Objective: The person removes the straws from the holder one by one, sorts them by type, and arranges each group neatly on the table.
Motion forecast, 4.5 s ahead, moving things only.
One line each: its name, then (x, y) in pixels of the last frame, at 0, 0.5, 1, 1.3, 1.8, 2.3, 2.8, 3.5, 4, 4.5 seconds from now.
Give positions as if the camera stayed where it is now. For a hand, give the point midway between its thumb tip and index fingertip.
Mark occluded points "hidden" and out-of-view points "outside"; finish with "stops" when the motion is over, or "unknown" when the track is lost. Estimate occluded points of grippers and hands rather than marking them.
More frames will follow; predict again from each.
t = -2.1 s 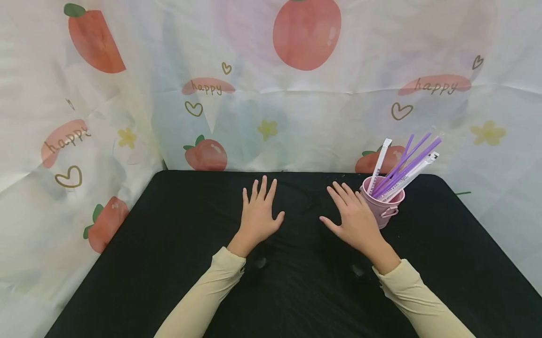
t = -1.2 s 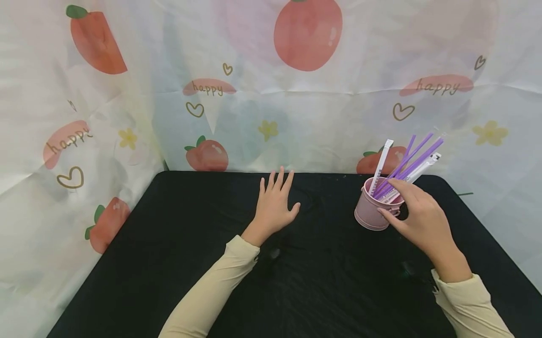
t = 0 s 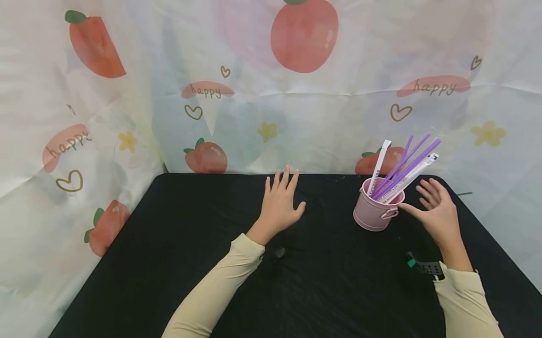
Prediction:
right hand: (423, 190) (407, 195) (403, 201) stops

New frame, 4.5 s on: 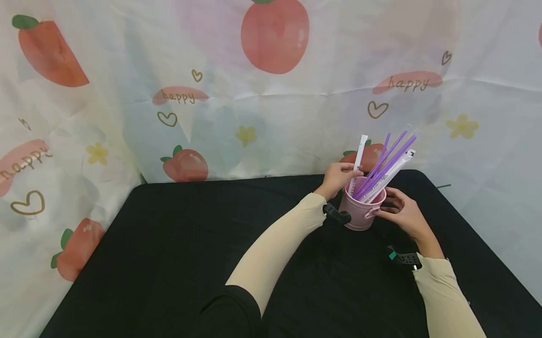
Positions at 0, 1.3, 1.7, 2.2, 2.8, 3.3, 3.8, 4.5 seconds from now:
white paper-wrapped straw: (356, 168) (349, 162) (345, 164) (340, 157) (326, 147) (311, 166) (299, 190) (297, 214)
left hand: (371, 171) (363, 159) (358, 160) (351, 148) (334, 134) (320, 151) (310, 174) (308, 196)

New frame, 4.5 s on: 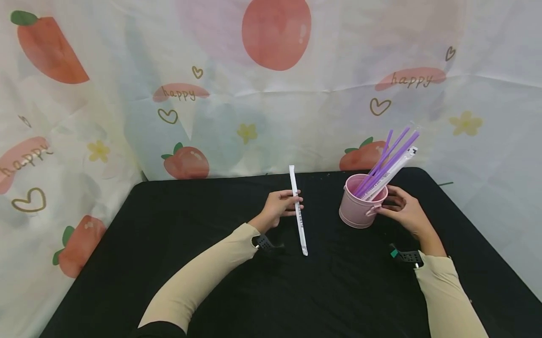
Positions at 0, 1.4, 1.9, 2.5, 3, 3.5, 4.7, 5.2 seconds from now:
left hand: (309, 194) (304, 203) (303, 205) (299, 203) (296, 197) (300, 176) (350, 150) (373, 160)

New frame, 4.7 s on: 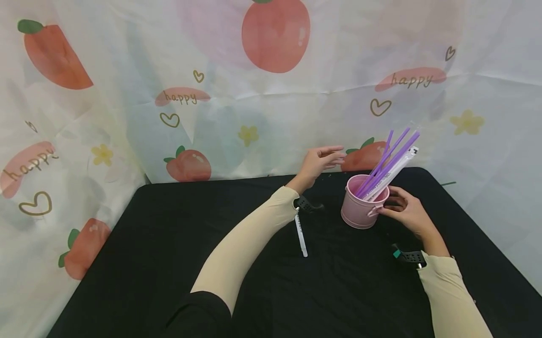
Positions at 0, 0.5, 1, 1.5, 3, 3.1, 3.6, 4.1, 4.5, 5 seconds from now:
white paper-wrapped straw: (390, 174) (390, 174) (390, 174) (390, 174) (396, 185) (396, 186) (394, 190) (392, 190) (392, 190) (391, 184)
left hand: (351, 151) (374, 160) (388, 170) (392, 172) (398, 186) (398, 187) (397, 193) (396, 194) (395, 194) (395, 187)

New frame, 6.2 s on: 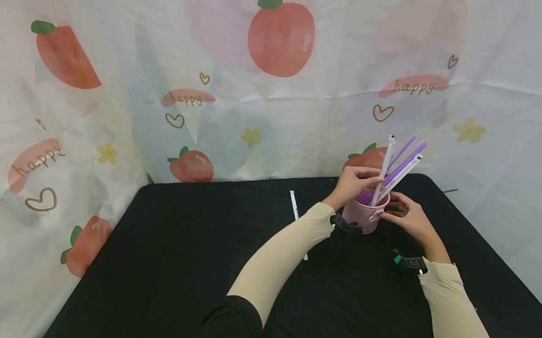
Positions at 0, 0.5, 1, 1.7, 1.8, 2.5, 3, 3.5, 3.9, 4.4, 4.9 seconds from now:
white paper-wrapped straw: (383, 173) (379, 159) (375, 143) (351, 144) (349, 145) (319, 174) (299, 192) (286, 211) (283, 218) (284, 224) (284, 227)
left hand: (391, 176) (389, 155) (384, 140) (360, 138) (357, 140) (328, 164) (308, 180) (297, 197) (293, 204) (294, 210) (294, 213)

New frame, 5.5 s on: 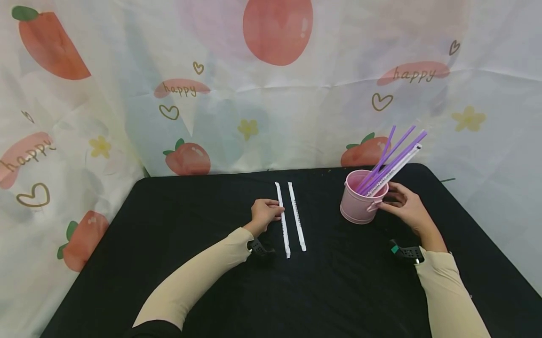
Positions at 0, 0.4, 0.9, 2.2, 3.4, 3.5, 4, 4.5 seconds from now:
left hand: (292, 206) (291, 205) (291, 204) (290, 180) (301, 177) (302, 176) (330, 168) (365, 167)

